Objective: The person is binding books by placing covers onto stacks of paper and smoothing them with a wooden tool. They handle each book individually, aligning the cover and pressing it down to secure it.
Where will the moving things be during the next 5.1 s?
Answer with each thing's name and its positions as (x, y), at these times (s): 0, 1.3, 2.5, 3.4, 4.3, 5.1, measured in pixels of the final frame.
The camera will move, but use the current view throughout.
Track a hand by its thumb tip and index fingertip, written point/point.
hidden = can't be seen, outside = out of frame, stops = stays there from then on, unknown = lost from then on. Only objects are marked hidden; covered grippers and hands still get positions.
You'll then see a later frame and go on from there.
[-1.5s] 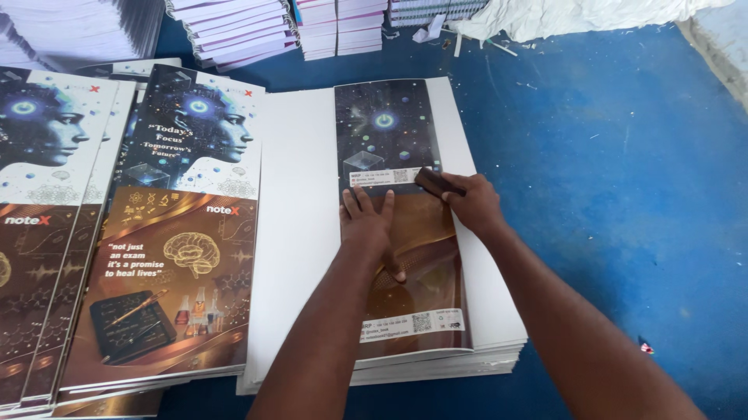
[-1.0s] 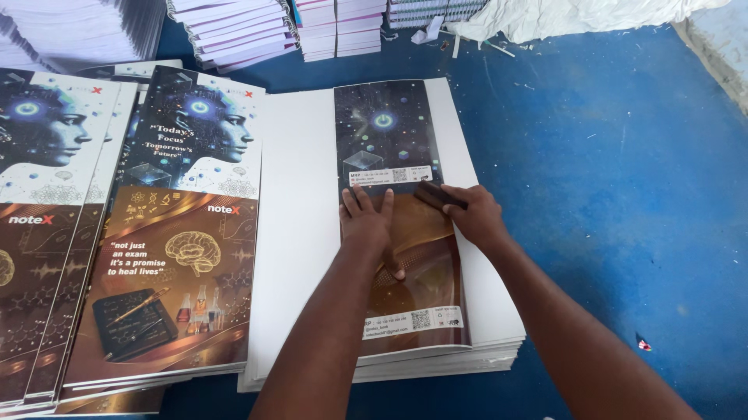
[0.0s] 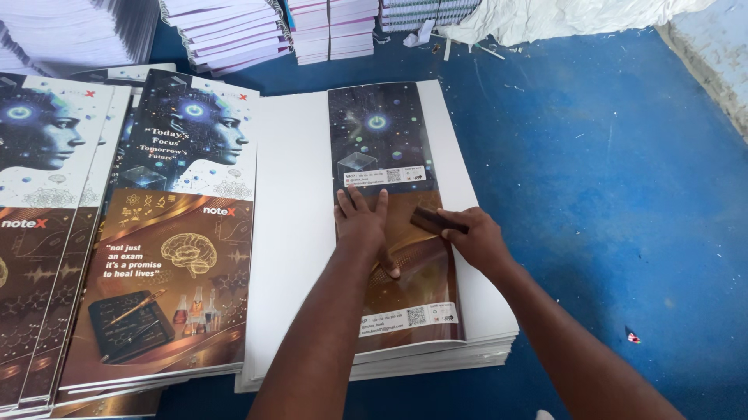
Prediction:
brown wooden smoothing tool: (441, 223) (447, 265) (448, 315) (471, 332) (514, 246) (509, 243)
right hand: (445, 235)/(440, 210) (453, 273)/(441, 253) (460, 320)/(443, 306) (484, 334)/(469, 326) (519, 247)/(517, 224) (514, 237)/(521, 215)

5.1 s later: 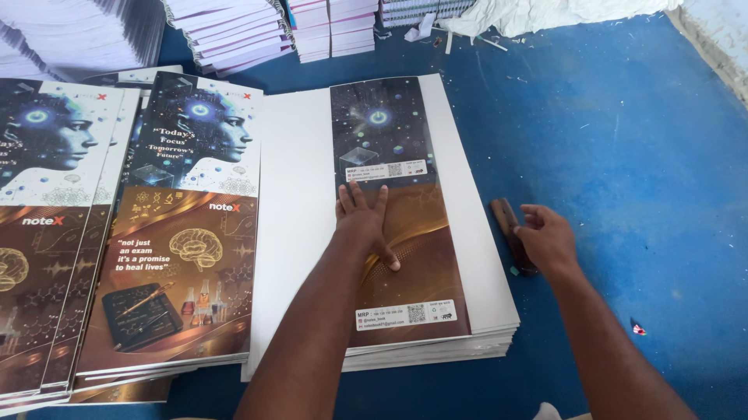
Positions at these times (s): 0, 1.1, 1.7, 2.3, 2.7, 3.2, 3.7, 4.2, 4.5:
printed noteX book cover: (395, 202) (395, 202) (395, 202) (395, 202) (395, 202) (396, 204) (393, 203) (382, 198) (375, 194)
left hand: (393, 271)/(381, 184) (392, 272)/(380, 184) (393, 273)/(381, 185) (391, 274)/(380, 186) (392, 273)/(380, 186) (390, 274)/(378, 186) (414, 224)/(389, 196) (454, 200)/(388, 189) (424, 184)/(391, 184)
right hand: (518, 230)/(525, 208) (441, 241)/(457, 212) (437, 252)/(443, 233) (436, 254)/(445, 235) (437, 252)/(442, 234) (435, 252)/(439, 234) (435, 248)/(435, 231) (421, 234)/(418, 218) (420, 216)/(409, 206)

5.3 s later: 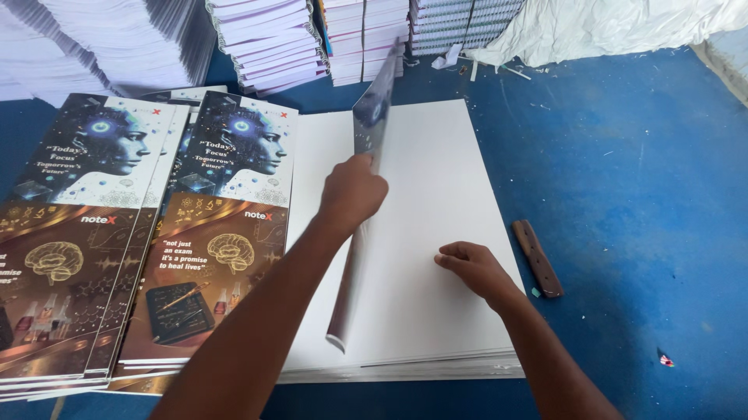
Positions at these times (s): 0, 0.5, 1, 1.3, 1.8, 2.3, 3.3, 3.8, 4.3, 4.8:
printed noteX book cover: (365, 198) (314, 187) (278, 193) (273, 199) (254, 203) (227, 203) (225, 200) (224, 197) (176, 179) (106, 183)
bunch of folded noteX covers: (222, 218) (222, 218) (222, 218) (222, 218) (222, 218) (222, 218) (220, 217) (218, 214) (170, 198) (102, 204)
left hand: (373, 182)/(374, 167) (308, 175)/(290, 159) (249, 182)/(247, 171) (237, 195)/(228, 177) (211, 211)/(202, 195) (192, 210)/(167, 204) (201, 223)/(167, 227) (200, 218)/(179, 215) (155, 207)/(118, 209) (95, 207)/(84, 208)

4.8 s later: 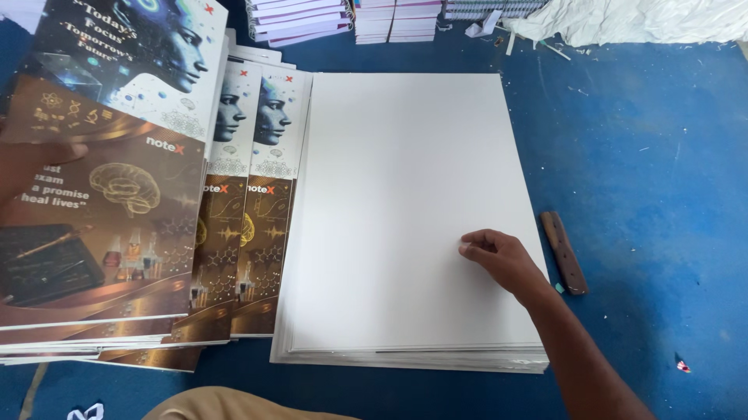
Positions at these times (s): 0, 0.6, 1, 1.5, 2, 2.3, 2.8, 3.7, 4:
printed noteX book cover: (105, 128) (70, 136) (70, 140) (67, 146) (75, 150) (75, 152) (80, 139) (239, 157) (238, 156)
bunch of folded noteX covers: (107, 149) (73, 152) (74, 154) (77, 159) (82, 163) (82, 164) (82, 159) (110, 164) (110, 164)
left hand: (93, 153)/(79, 152) (94, 163)/(70, 164) (105, 170)/(77, 171) (103, 174)/(68, 175) (113, 182)/(73, 182) (117, 183)/(85, 156) (122, 161)/(38, 113) (333, 198)/(307, 167) (344, 228)/(305, 208)

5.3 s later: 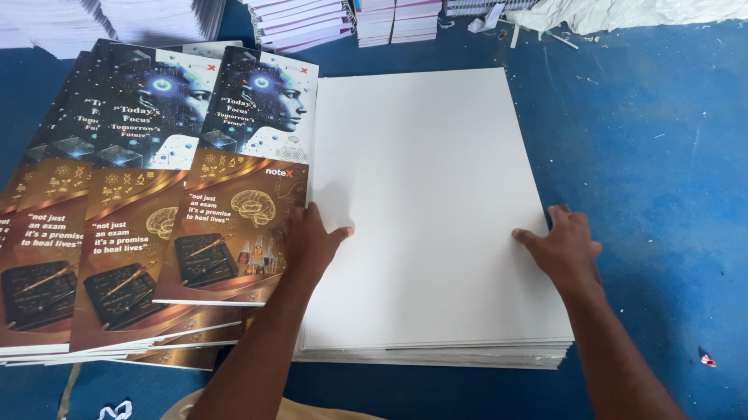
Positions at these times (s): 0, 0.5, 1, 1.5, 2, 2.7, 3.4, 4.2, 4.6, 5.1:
printed cover sheet with white inside: (423, 202) (422, 202) (427, 201) (427, 200) (429, 202) (432, 203) (448, 204) (471, 204) (482, 204) (489, 203)
left hand: (350, 232)/(312, 208) (349, 232)/(310, 206) (347, 232)/(307, 205) (331, 215)/(308, 206) (324, 208)/(311, 201) (334, 213)/(328, 211) (347, 222)/(333, 226) (365, 214)/(354, 219) (371, 213)/(350, 192) (376, 213)/(357, 192)
right hand: (515, 235)/(552, 211) (513, 237)/(548, 218) (523, 219)/(548, 213) (533, 218)/(539, 217) (529, 224)/(545, 212) (534, 223)/(556, 213) (555, 226)/(577, 213) (603, 220)/(614, 217) (610, 212)/(628, 207) (613, 200)/(619, 197)

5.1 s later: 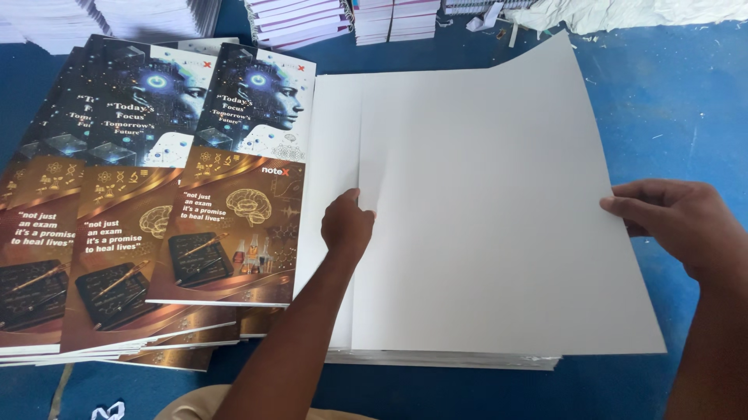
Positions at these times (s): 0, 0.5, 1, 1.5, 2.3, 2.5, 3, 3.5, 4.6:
printed cover sheet with white inside: (486, 204) (479, 201) (463, 205) (467, 206) (455, 191) (452, 190) (441, 187) (439, 190) (429, 200)
left hand: (373, 213)/(354, 191) (378, 214)/(359, 192) (370, 213)/(366, 202) (378, 212)/(384, 202) (407, 178)/(400, 209) (408, 174)/(408, 201) (405, 194)/(399, 202) (401, 196)/(384, 203) (391, 212)/(367, 205)
right hand: (611, 202)/(618, 199) (565, 188)/(578, 187) (489, 210)/(508, 196) (464, 220)/(484, 207) (409, 225)/(424, 216) (398, 230)/(414, 216) (410, 207)/(421, 191) (450, 165)/(468, 133) (423, 188)/(446, 148)

